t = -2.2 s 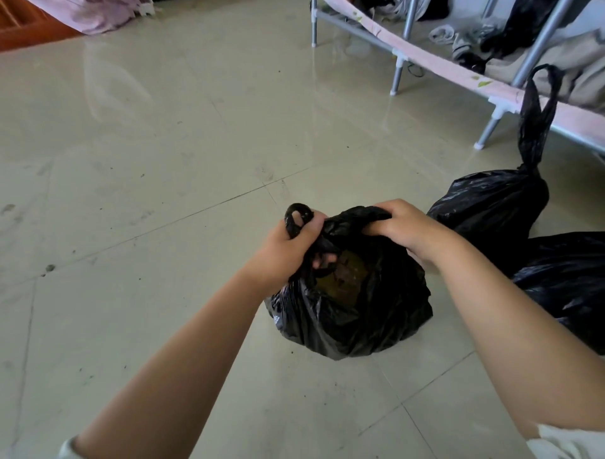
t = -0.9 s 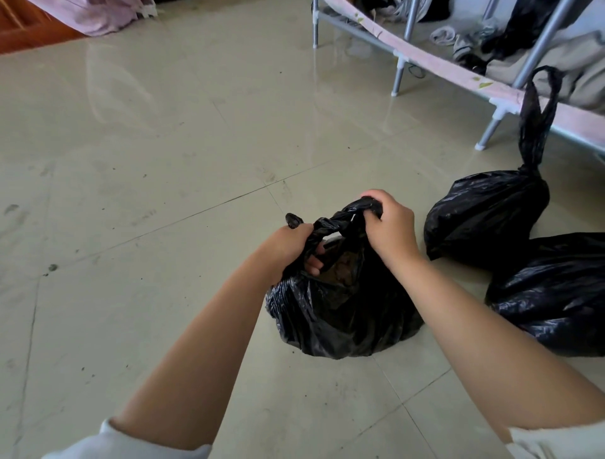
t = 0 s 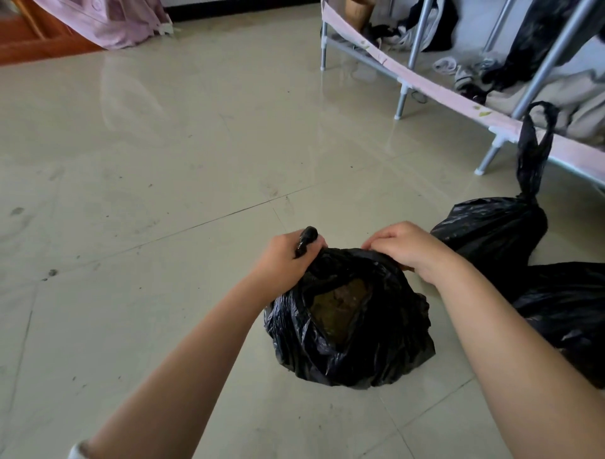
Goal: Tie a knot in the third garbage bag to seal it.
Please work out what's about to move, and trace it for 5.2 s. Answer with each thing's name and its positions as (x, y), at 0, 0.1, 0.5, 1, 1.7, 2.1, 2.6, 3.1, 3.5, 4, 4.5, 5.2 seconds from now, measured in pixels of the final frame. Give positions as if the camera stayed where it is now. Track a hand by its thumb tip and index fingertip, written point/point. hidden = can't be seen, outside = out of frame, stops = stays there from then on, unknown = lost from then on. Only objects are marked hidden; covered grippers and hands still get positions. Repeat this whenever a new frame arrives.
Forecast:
black garbage bag: (348, 320) (351, 322) (354, 333) (354, 329) (346, 322) (325, 334) (326, 336) (316, 348) (305, 377) (308, 374) (329, 369) (332, 353)
left hand: (319, 234)/(326, 251) (319, 240)/(325, 247) (315, 265)/(323, 257) (321, 250)/(325, 253) (270, 228)/(265, 266) (258, 274)/(236, 304) (260, 291)/(273, 292) (307, 259)/(306, 273) (338, 346)/(307, 325) (326, 290)/(315, 313) (316, 275)/(319, 304) (317, 326)/(326, 305)
right hand: (363, 248)/(359, 253) (354, 250)/(374, 260) (350, 251)/(355, 288) (359, 236)/(359, 247) (401, 220)/(404, 239) (380, 310)/(412, 309) (374, 296)/(380, 303) (364, 302)/(380, 309) (381, 305)/(392, 310) (376, 279)/(376, 247) (366, 274)/(351, 285) (364, 328)/(377, 348)

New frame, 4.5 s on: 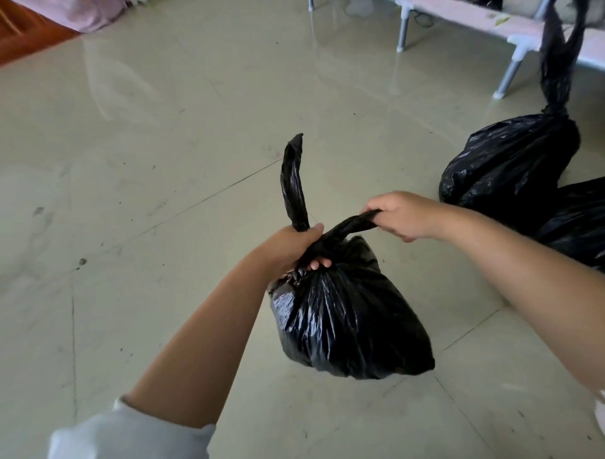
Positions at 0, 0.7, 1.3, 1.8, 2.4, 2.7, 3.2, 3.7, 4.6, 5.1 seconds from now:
black garbage bag: (348, 312) (349, 298) (372, 307) (357, 308) (367, 307) (365, 314) (368, 316) (369, 318) (402, 317) (522, 268)
left hand: (324, 225)/(331, 252) (332, 275)/(338, 253) (338, 264)/(333, 247) (308, 238)/(312, 232) (335, 241)/(329, 231) (337, 258)/(332, 250) (330, 268)/(335, 263) (284, 251)/(294, 259) (464, 196)/(451, 206) outside
right hand: (376, 216)/(362, 229) (380, 271)/(394, 287) (376, 251)/(364, 261) (365, 246)/(358, 254) (381, 259)/(373, 262) (384, 261)/(384, 269) (352, 256)/(336, 258) (373, 266)/(368, 270) (501, 197)/(484, 199) outside

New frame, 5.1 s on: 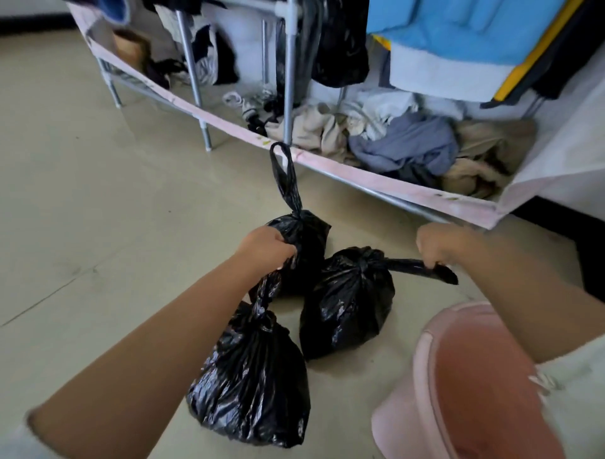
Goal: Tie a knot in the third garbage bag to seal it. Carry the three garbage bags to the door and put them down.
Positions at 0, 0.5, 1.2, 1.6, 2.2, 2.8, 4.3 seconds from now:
black garbage bag: (251, 379) (264, 364) (233, 343) (229, 351) (97, 334) hidden outside
black garbage bag: (301, 248) (301, 248) (284, 256) (281, 257) (238, 251) outside outside
black garbage bag: (347, 301) (347, 302) (332, 302) (338, 297) (298, 300) outside outside
left hand: (288, 248)/(277, 253) (278, 233)/(276, 235) (198, 237)/(197, 239) (193, 242)/(192, 244) (95, 249)/(55, 247) unknown
right hand: (430, 269)/(439, 263) (419, 224)/(424, 230) (272, 183)/(286, 160) (279, 183)/(281, 182) (235, 193)/(229, 199) unknown

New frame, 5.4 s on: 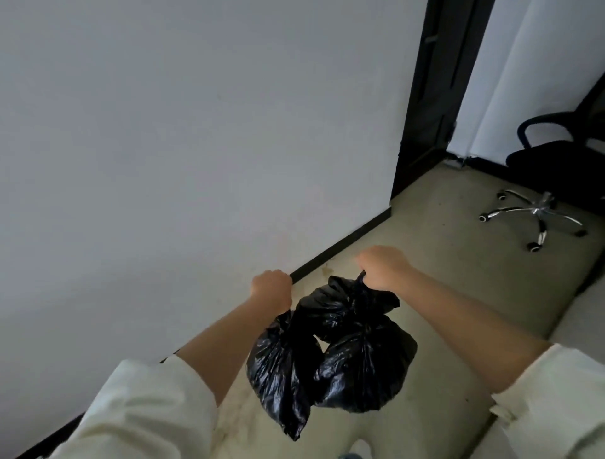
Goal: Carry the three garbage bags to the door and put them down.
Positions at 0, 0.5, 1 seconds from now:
black garbage bag: (284, 371) (353, 232) (377, 196)
black garbage bag: (342, 306) (384, 193) (391, 171)
black garbage bag: (364, 366) (398, 218) (403, 184)
left hand: (282, 292)/(281, 289) (348, 205)/(347, 206) (367, 192)/(367, 196)
right hand: (373, 268)/(373, 272) (405, 174)/(402, 175) (407, 175)/(408, 166)

